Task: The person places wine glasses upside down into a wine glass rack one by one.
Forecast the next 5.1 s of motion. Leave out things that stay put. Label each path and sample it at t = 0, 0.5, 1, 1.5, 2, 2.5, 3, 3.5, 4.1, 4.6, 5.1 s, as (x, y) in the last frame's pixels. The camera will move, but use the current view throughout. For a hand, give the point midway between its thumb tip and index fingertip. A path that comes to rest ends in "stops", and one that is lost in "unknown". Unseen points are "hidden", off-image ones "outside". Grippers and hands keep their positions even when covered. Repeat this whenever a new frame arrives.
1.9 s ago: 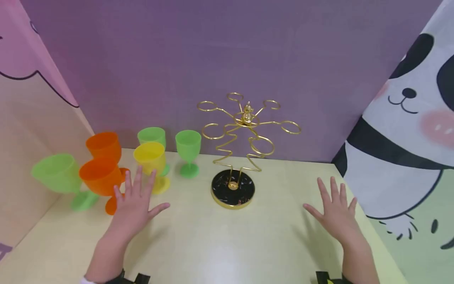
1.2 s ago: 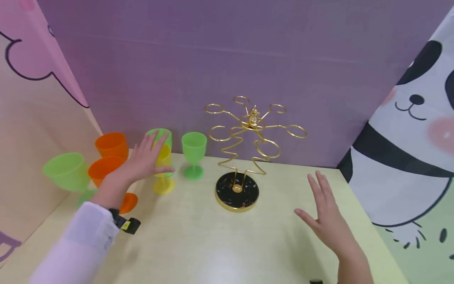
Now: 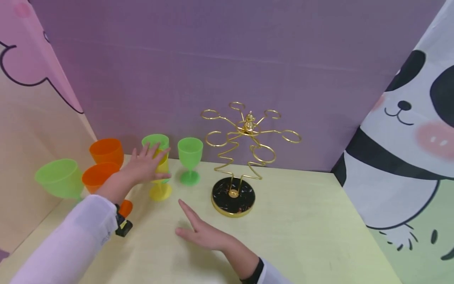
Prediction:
yellow plastic wine glass: (160, 170) (160, 170) (160, 170) (160, 170) (160, 171) (158, 168) (153, 172) (154, 182) (173, 200) (186, 207) (194, 215)
left hand: (172, 161) (170, 165) (168, 167) (167, 168) (165, 169) (162, 167) (150, 167) (139, 177) (156, 192) (174, 203) (183, 211)
right hand: (180, 212) (182, 198) stops

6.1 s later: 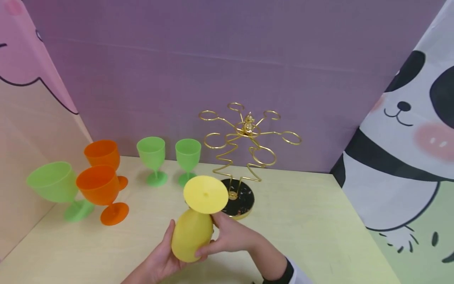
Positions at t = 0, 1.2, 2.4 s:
yellow plastic wine glass: (196, 226) (198, 219) (219, 186)
left hand: (185, 221) (187, 215) (164, 189)
right hand: (194, 229) (195, 220) (215, 186)

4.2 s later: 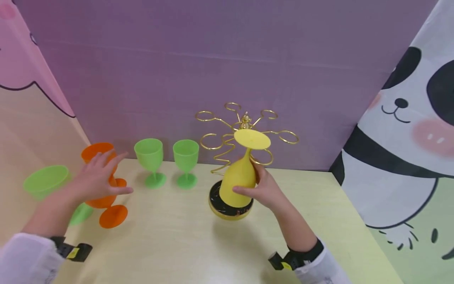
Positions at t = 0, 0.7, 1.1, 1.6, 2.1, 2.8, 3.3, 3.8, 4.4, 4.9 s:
yellow plastic wine glass: (241, 175) (245, 179) (246, 182) (247, 184) (248, 185) (254, 189) stops
left hand: (132, 171) (130, 174) (126, 178) (122, 183) (118, 186) stops
right hand: (241, 171) (244, 176) (245, 181) (245, 183) (248, 185) (255, 191) (260, 190) (295, 181) (318, 134) (274, 111)

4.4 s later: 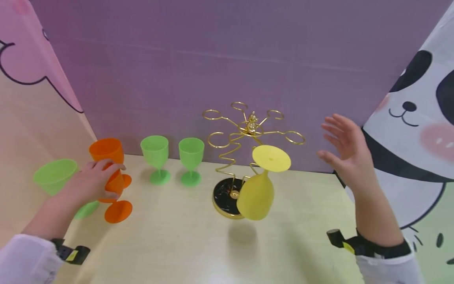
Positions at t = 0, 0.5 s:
right hand: (325, 135) (282, 112)

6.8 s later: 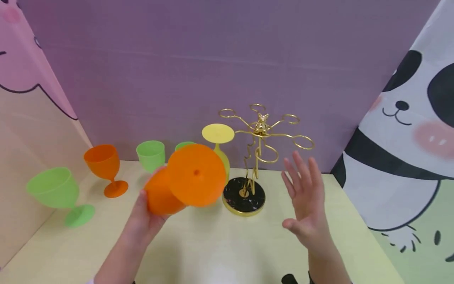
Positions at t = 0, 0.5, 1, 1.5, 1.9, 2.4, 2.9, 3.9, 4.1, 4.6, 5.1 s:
orange plastic wine glass: (176, 185) (201, 202) (223, 228) (224, 230) (224, 232) (225, 232) (226, 234) (223, 230) (222, 229) (224, 211) (232, 188)
left hand: (159, 179) (189, 194) (212, 217) (214, 222) (214, 224) (216, 225) (216, 227) (216, 224) (216, 223) (203, 209) (142, 170)
right hand: (299, 190) (265, 205) (238, 230) (232, 239) (230, 235) (229, 235) (226, 236) (225, 231) (224, 229) (226, 212) (234, 188)

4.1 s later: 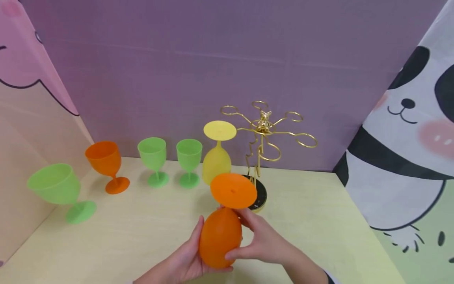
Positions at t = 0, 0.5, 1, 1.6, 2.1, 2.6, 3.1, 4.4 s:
orange plastic wine glass: (223, 227) (226, 209) (234, 187) (239, 178) (242, 177) (246, 177) (249, 178) (257, 181)
left hand: (217, 221) (205, 207) (143, 168) (86, 150) (80, 155) (88, 163) (72, 170) (79, 177)
right hand: (225, 228) (227, 210) (236, 186) (241, 175) (244, 174) (248, 174) (252, 173) (256, 180)

